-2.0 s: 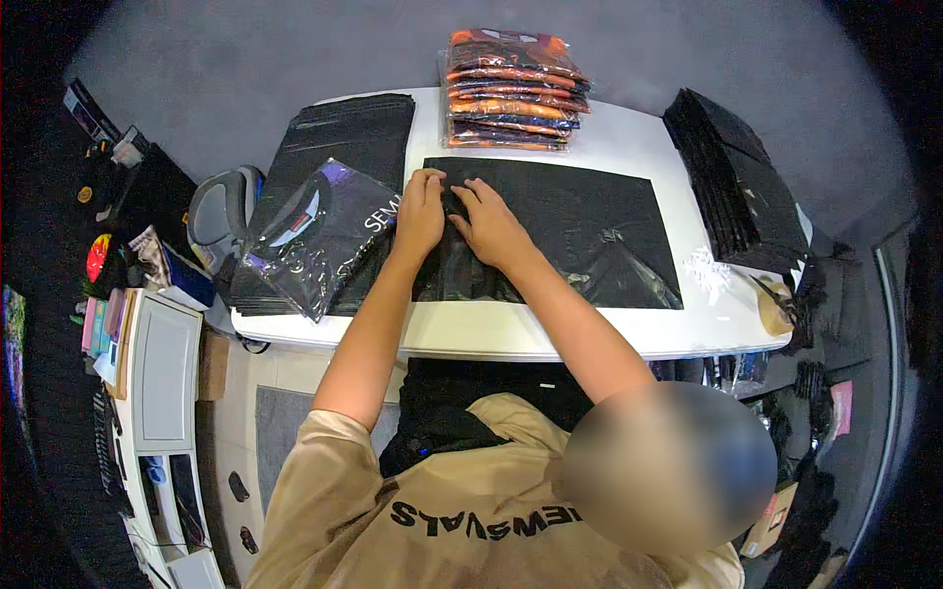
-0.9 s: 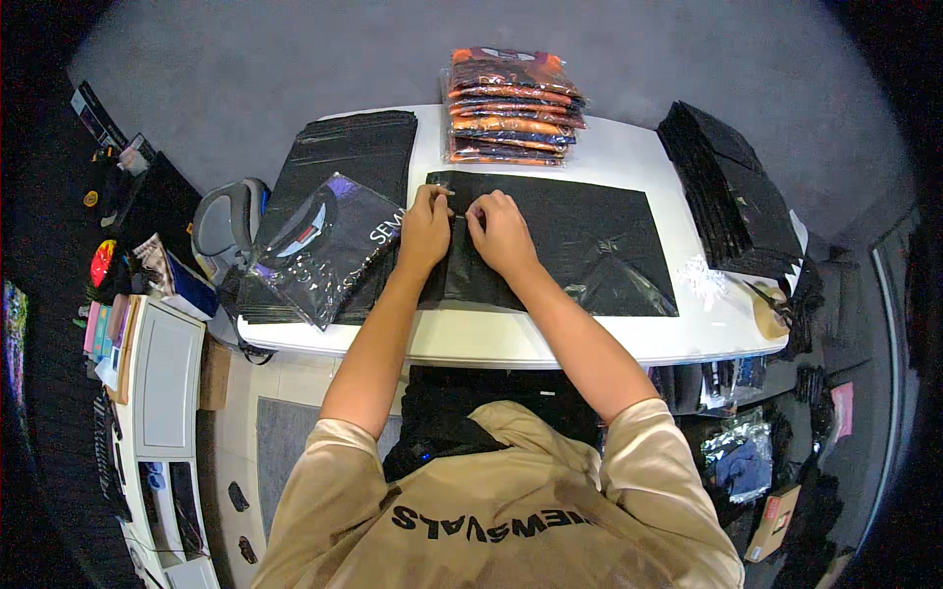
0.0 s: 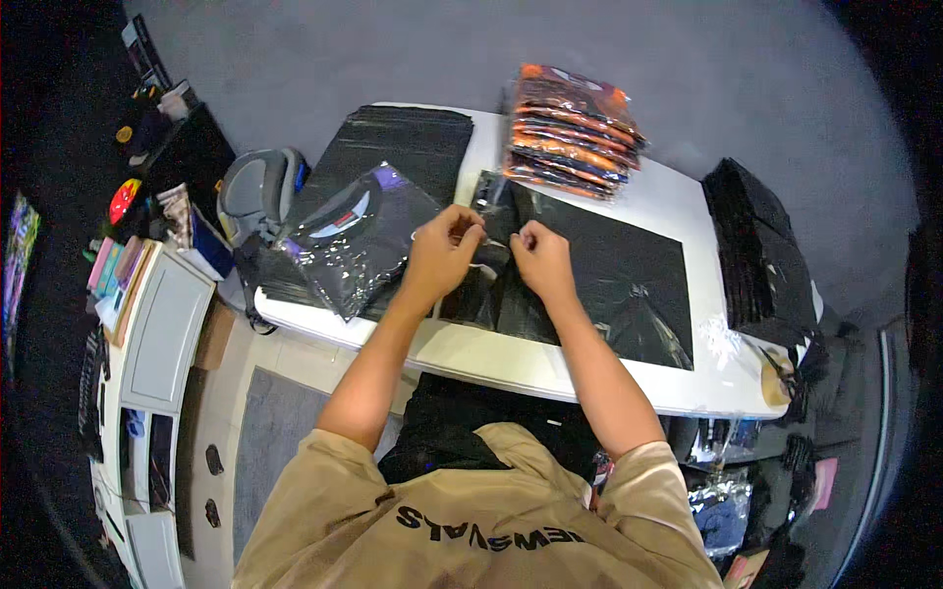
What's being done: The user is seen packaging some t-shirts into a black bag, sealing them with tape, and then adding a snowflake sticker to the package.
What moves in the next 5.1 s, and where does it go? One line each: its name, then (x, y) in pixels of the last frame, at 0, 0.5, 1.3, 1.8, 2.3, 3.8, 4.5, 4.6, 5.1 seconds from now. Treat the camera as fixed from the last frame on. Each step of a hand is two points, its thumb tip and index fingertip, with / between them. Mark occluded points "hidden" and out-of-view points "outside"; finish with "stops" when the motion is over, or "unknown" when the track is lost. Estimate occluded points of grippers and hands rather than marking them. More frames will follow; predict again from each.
black and purple t-shirt in clear wrap: (361, 240) (380, 244) (406, 188) (427, 238) (446, 242) hidden hidden hidden hidden
left hand: (476, 223)/(474, 218) (357, 202)/(339, 185) (358, 144)/(365, 144) (396, 181)/(401, 188) (426, 192)/(438, 205) (469, 190)/(494, 216) (511, 327)/(521, 337) (517, 320)/(524, 334) (520, 316)/(532, 334)
right hand: (514, 236)/(524, 243) (510, 239)/(521, 245) (503, 237)/(512, 242) (499, 236)/(507, 242) (497, 232)/(506, 235) (494, 219)/(507, 227) (540, 187)/(541, 188) (540, 187)/(541, 187) (532, 194)/(532, 193)

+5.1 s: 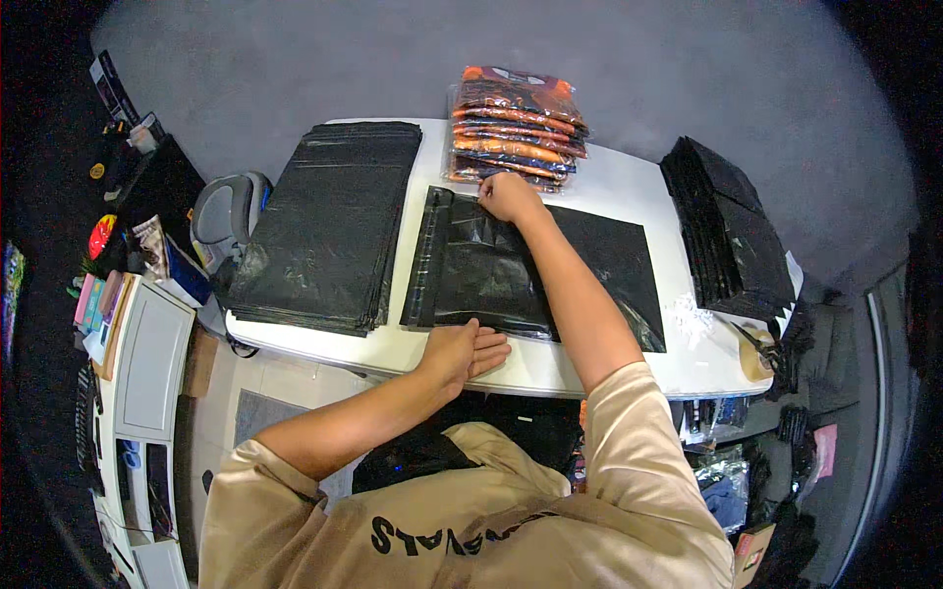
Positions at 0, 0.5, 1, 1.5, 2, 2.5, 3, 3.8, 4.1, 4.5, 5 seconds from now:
black plastic mailer bag: (523, 268) (512, 258) (511, 227) (511, 227) (531, 193) (563, 225) (504, 265) (511, 279) stops
left hand: (475, 316)/(490, 332) (443, 280)/(444, 302) (418, 170)/(411, 192) (422, 163)/(423, 169) (415, 114)/(413, 119) (370, 79)/(378, 80) (419, 144)/(412, 133) (523, 304)/(514, 255) (524, 292)/(515, 251) (514, 245)/(502, 221) (508, 223)/(491, 198)
right hand: (483, 196)/(484, 194) (502, 157)/(505, 158) (612, 171)/(610, 173) (598, 185)/(595, 191) (645, 160)/(639, 164) (726, 169)/(713, 174) (591, 178)/(608, 172) (503, 291)/(527, 253) (507, 286)/(527, 251) (519, 249)/(539, 229) (513, 234)/(539, 211)

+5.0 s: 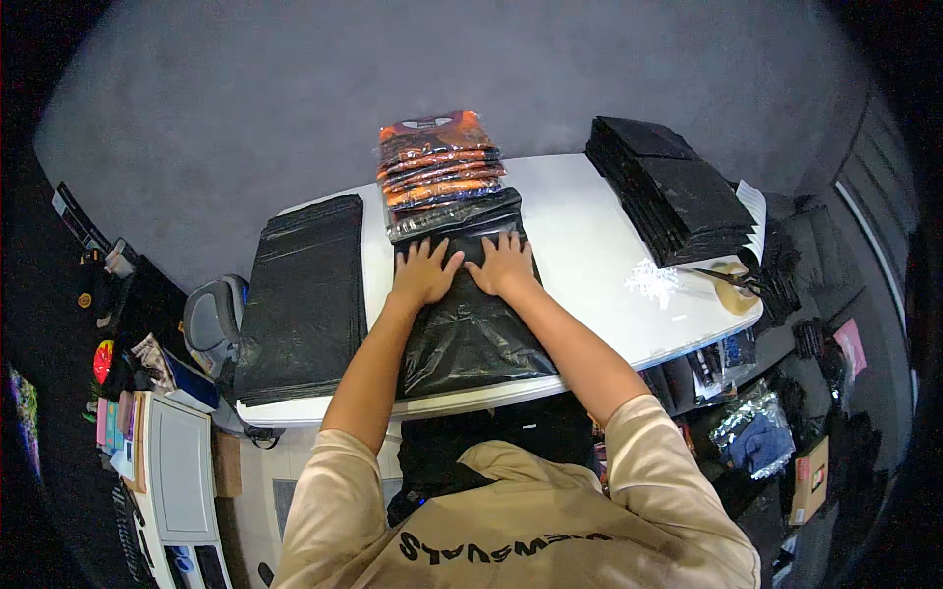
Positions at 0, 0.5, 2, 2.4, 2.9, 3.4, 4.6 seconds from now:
left hand: (461, 256)/(442, 239) (474, 255)/(458, 236) (433, 388)/(426, 342) (475, 415)/(468, 366) (473, 402)/(460, 357) (461, 408)/(427, 368) (442, 278)/(424, 257)
right hand: (469, 264)/(488, 236) (467, 258)/(485, 231) (521, 368)/(524, 326) (497, 414)/(493, 363) (491, 405)/(493, 351) (504, 408)/(521, 357) (485, 270)/(505, 248)

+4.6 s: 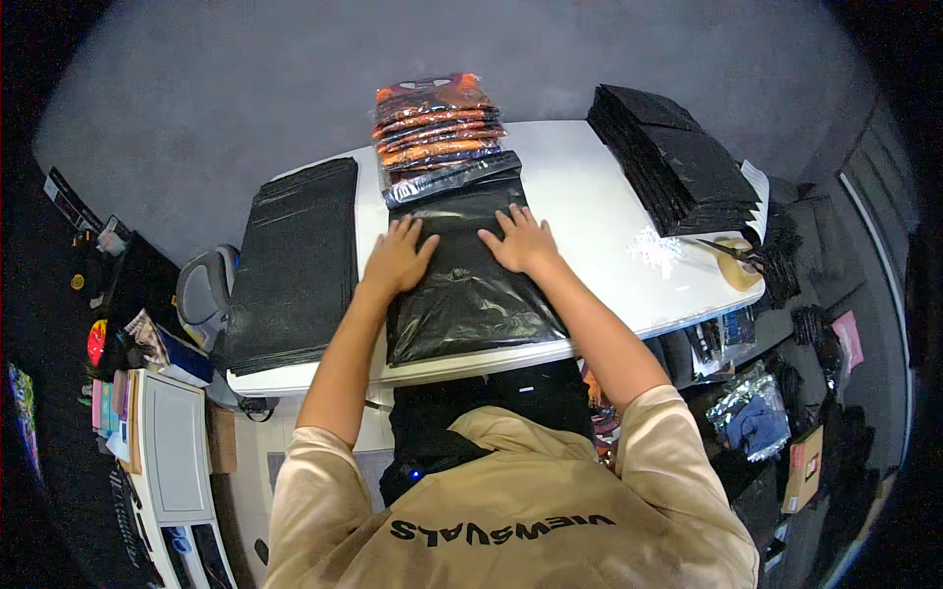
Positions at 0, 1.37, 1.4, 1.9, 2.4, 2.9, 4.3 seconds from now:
left hand: (436, 240)/(418, 220) (391, 233)/(395, 224) (391, 234)/(396, 225) (387, 238)/(393, 229) (385, 238)/(391, 231) (386, 240)/(392, 232) (486, 209)/(473, 198)
right hand: (480, 233)/(501, 211) (530, 213)/(524, 205) (531, 213)/(525, 206) (531, 219)/(523, 210) (530, 220)/(523, 214) (531, 220)/(524, 215) (467, 228)/(468, 194)

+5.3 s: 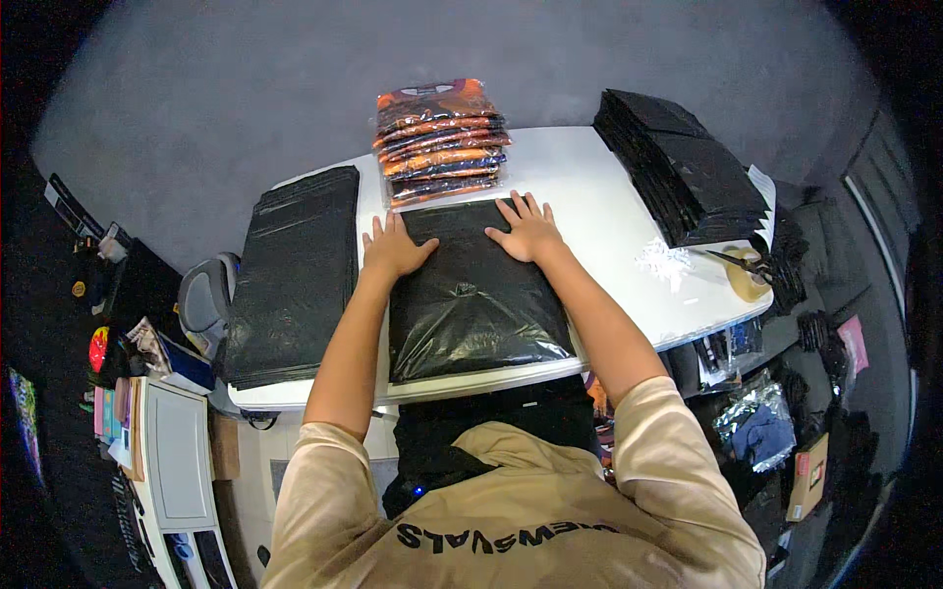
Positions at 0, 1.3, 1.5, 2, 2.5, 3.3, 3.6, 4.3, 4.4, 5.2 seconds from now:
left hand: (433, 241)/(393, 215) (548, 403)/(567, 346) (467, 318)/(462, 273) (422, 301)/(394, 276) (546, 437)/(570, 371) (439, 340)/(433, 287) (515, 396)/(515, 330) (410, 385)/(412, 343) (404, 386)/(405, 352) (389, 391)/(388, 388)

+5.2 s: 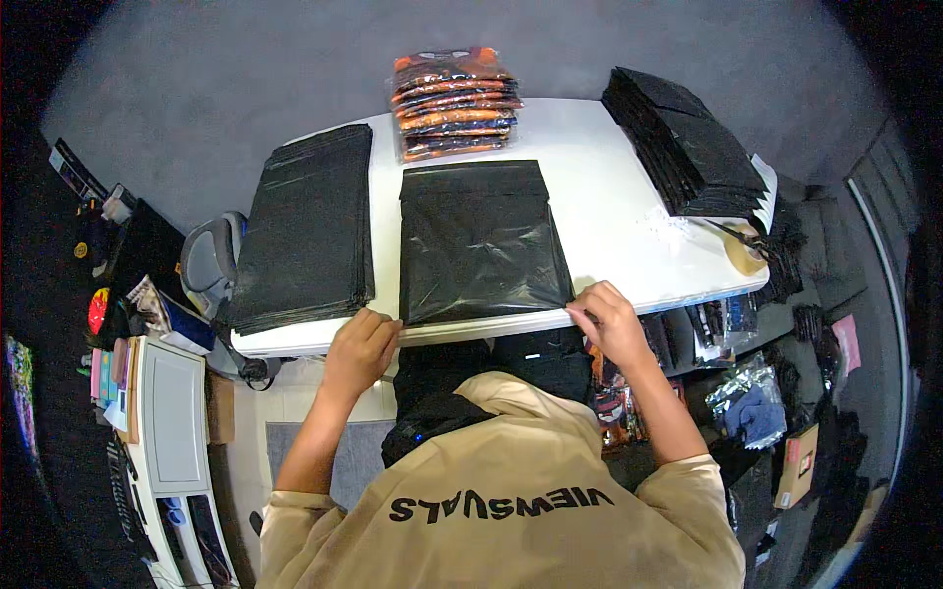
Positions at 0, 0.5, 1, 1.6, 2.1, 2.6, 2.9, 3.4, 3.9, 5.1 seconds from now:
left hand: (395, 333)/(395, 329) (458, 308)/(466, 269) (487, 188)/(481, 166) (440, 205)/(421, 171) (444, 207)/(425, 172) (443, 205)/(416, 166) (449, 182)/(443, 168) (468, 169)/(465, 166) (468, 168)/(465, 164) (393, 159)/(386, 159)
right hand: (573, 313)/(578, 309) (515, 302)/(509, 261) (479, 195)/(484, 167) (538, 175)/(530, 159) (445, 203)/(448, 175) (511, 183)/(522, 160) (507, 171)/(512, 159) (513, 171)/(521, 161) (513, 175)/(524, 166) (541, 143)/(542, 145)

